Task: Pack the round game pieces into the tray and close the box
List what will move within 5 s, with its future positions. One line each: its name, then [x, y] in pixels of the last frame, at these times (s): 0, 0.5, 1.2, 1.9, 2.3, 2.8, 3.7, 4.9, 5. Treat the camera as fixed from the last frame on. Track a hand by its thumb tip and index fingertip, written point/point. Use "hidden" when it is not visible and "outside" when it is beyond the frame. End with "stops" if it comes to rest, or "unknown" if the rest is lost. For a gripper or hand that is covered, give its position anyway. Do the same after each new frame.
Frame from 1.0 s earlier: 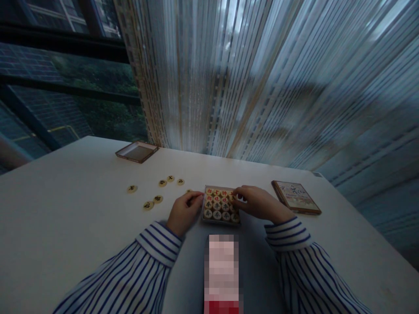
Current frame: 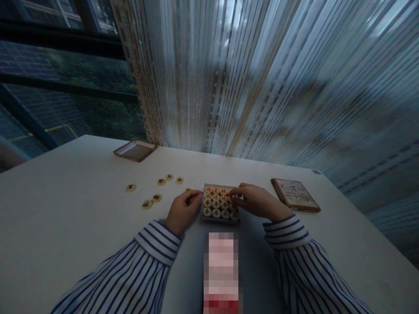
left hand: [203, 196]/[204, 197] [203, 196]/[204, 197] [203, 196]/[204, 197] [205, 201]/[203, 196] [206, 224]/[208, 194] [204, 220]/[207, 195] [207, 215]/[206, 218] [157, 196]/[154, 179] [149, 193]/[151, 185]
right hand: [234, 199]/[229, 197] [235, 198]/[231, 198] [235, 199]/[231, 195] [239, 193]/[236, 191] [241, 196]/[236, 192] [241, 196]/[236, 193] [232, 188]/[236, 191] [196, 194]/[196, 175] [191, 190]/[193, 171]

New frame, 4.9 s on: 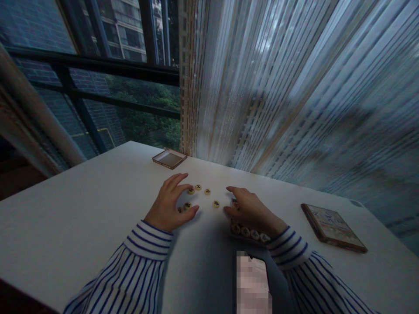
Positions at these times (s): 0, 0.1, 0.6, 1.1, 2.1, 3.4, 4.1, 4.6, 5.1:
round wooden chess piece: [208, 191] [208, 191] [208, 191] [205, 187] [212, 206] [238, 205] [253, 200] [257, 202] [258, 208]
left hand: [193, 205]/[193, 188] [188, 202]/[190, 194] [171, 185]/[172, 179] [183, 186]/[184, 184] [211, 205]/[209, 203] [236, 205]/[234, 202] [232, 207]/[231, 208] [233, 213]/[233, 211] [232, 212]/[232, 211]
right hand: [226, 209]/[226, 189] [221, 203]/[222, 185] [206, 198]/[203, 185] [201, 191]/[200, 182] [212, 213]/[209, 200] [239, 215]/[235, 203] [256, 207]/[250, 199] [258, 209]/[252, 201] [258, 210]/[252, 207]

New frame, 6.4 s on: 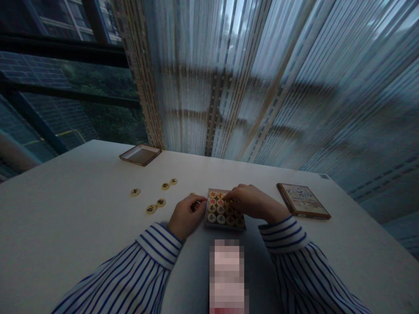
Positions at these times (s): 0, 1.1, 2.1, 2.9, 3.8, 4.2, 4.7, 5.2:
round wooden chess piece: [151, 209] [151, 209] [151, 209] [151, 209] [151, 209] [152, 209] [157, 207] [175, 205]
left hand: [206, 202]/[208, 203] [206, 203]/[208, 203] [206, 202]/[208, 202] [202, 205]/[205, 203] [156, 212]/[151, 203] [156, 211]/[154, 206] [159, 211]/[159, 201] [177, 210]/[182, 195]
right hand: [233, 203]/[227, 205] [237, 203]/[227, 204] [236, 186]/[231, 185] [230, 189]/[222, 182] [194, 203]/[193, 202] [194, 206]/[192, 204] [197, 207]/[194, 204] [206, 200]/[201, 195]

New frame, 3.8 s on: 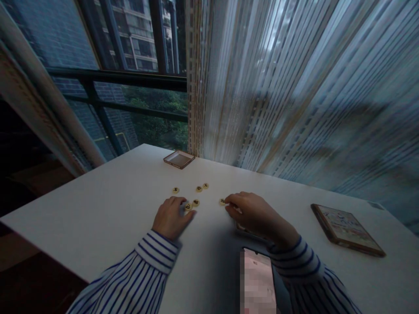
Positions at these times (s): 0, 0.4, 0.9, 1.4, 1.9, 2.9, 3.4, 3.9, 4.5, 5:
round wooden chess piece: [187, 207] [188, 207] [196, 206] [213, 206] [232, 192] [238, 202] [240, 202] [240, 201] [256, 201] [252, 207]
left hand: [193, 210]/[188, 201] [192, 209]/[189, 205] [197, 210]/[197, 201] [215, 211]/[217, 199] [236, 197]/[235, 184] [241, 207]/[238, 200] [242, 206]/[238, 200] [242, 206]/[238, 199] [237, 201]/[234, 199] [235, 202]/[233, 200]
right hand: [229, 208]/[226, 207] [228, 211]/[225, 209] [231, 212]/[226, 209] [240, 207]/[234, 202] [249, 200]/[242, 194] [244, 204]/[239, 203] [243, 205]/[240, 202] [242, 206]/[238, 200] [254, 204]/[253, 203] [255, 210]/[253, 211]

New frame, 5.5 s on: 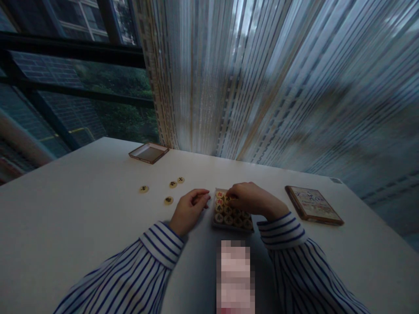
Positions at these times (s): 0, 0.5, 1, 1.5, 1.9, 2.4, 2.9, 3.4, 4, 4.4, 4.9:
left hand: [210, 195]/[210, 194] [210, 195]/[210, 194] [210, 196]/[210, 195] [210, 196]/[210, 195] [209, 197]/[210, 195] [209, 196]/[210, 194] [210, 198]/[210, 195] [209, 203]/[212, 203] [209, 204]/[210, 206] [210, 205]/[210, 208] [202, 204]/[203, 205]
right hand: [232, 201]/[230, 203] [232, 201]/[226, 200] [230, 200]/[226, 203] [233, 202]/[225, 203] [233, 201]/[226, 204] [231, 201]/[226, 203] [232, 199]/[225, 200] [234, 193]/[232, 195] [233, 190]/[230, 192] [227, 191]/[226, 193] [222, 192]/[222, 194]

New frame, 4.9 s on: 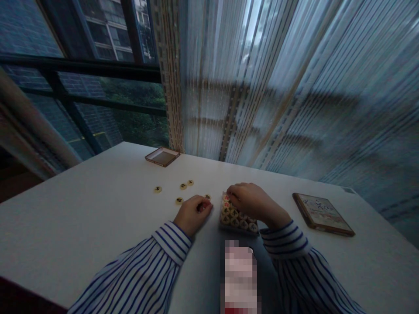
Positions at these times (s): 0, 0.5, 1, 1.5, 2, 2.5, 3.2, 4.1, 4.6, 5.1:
round wooden chess piece: [179, 201] [179, 201] [179, 200] [188, 194] [197, 201] [220, 193] [221, 197] [222, 195] [227, 193] [229, 199]
left hand: [210, 205]/[211, 207] [181, 196]/[177, 191] [183, 201]/[180, 198] [192, 198]/[189, 190] [200, 205]/[199, 196] [223, 199]/[223, 189] [225, 203]/[218, 195] [222, 197]/[220, 193] [219, 195]/[216, 192] [215, 192]/[214, 194]
right hand: [229, 195]/[229, 197] [227, 197]/[227, 200] [224, 199]/[224, 202] [226, 199]/[223, 200] [229, 200]/[227, 202] [242, 192]/[236, 192] [228, 195]/[221, 197] [223, 199]/[221, 195] [228, 197]/[225, 192] [230, 201]/[227, 199]

